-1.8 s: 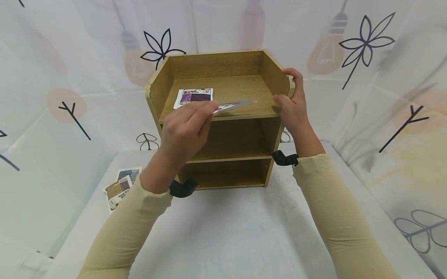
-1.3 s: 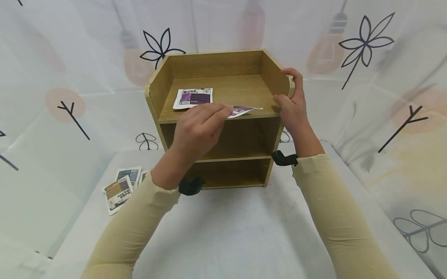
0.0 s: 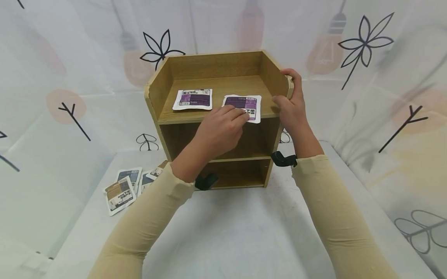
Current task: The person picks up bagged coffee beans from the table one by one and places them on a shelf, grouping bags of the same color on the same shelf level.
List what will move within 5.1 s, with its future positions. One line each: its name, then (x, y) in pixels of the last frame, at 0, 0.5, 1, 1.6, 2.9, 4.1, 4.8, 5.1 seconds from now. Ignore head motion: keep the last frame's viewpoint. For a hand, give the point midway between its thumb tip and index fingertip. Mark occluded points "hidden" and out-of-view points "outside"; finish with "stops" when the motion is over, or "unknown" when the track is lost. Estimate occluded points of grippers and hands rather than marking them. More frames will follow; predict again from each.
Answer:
purple coffee bag: (241, 109) (241, 104) (241, 100) stops
left hand: (252, 120) (252, 115) (252, 110) (253, 107) (243, 110) (212, 122) (184, 135) (171, 143)

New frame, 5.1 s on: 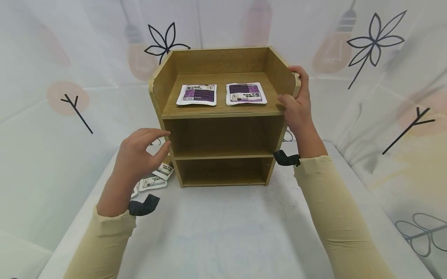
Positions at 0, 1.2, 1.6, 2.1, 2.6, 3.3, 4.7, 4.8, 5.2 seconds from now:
brown coffee bag: (165, 167) (165, 167) (165, 167) (165, 167) (165, 167) (166, 166) (156, 155) (154, 154) (150, 153)
left hand: (175, 139) (161, 159) (163, 166) (165, 172) (167, 173) (170, 173) (150, 153) (149, 152) (142, 150)

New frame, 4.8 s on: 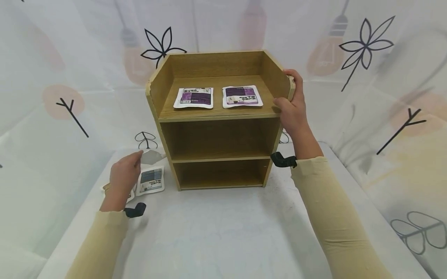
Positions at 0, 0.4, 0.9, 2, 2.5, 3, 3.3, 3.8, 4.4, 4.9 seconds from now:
brown coffee bag: (152, 157) (147, 155) (144, 155) (138, 156) (146, 157) (158, 156) (168, 155) (182, 153) (190, 150) (195, 154)
left hand: (146, 155) (139, 153) (134, 153) (123, 152) (130, 153) (143, 151) (155, 149) (172, 147) (188, 145) (197, 161)
right hand: (287, 84) (287, 84) (284, 74) (284, 82) stops

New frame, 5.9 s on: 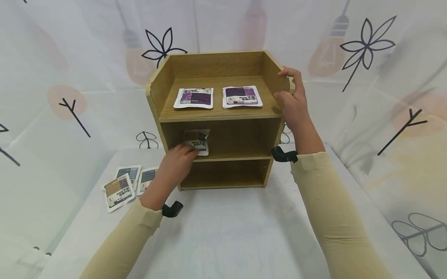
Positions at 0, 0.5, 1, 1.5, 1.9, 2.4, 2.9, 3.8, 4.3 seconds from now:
left hand: (201, 154) (201, 152) (200, 153) (197, 156) (187, 159) (167, 162) (153, 169) (140, 183) (136, 190)

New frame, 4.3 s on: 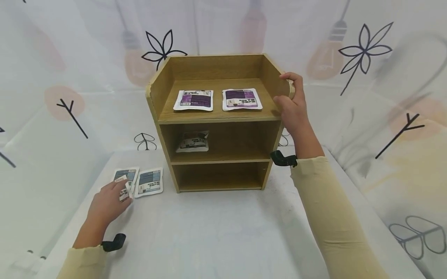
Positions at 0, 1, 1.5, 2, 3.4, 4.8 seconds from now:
brown coffee bag: (119, 193) (118, 189) (118, 189) (118, 186) (125, 176) (139, 178)
left hand: (134, 192) (126, 196) (123, 196) (117, 193) (123, 181) (134, 183)

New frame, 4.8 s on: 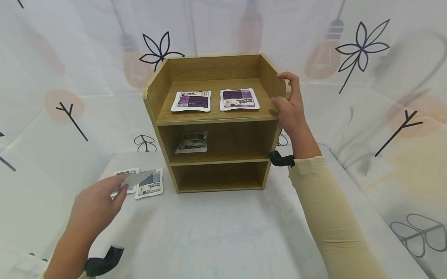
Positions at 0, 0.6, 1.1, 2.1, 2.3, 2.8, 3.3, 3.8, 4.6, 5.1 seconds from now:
brown coffee bag: (135, 180) (145, 180) (159, 174) (189, 169) (195, 169) (208, 166) (216, 163) (224, 160) (228, 156) (232, 151)
left hand: (133, 184) (145, 185) (156, 180) (185, 177) (192, 177) (206, 175) (217, 171) (226, 169) (240, 166) (244, 162)

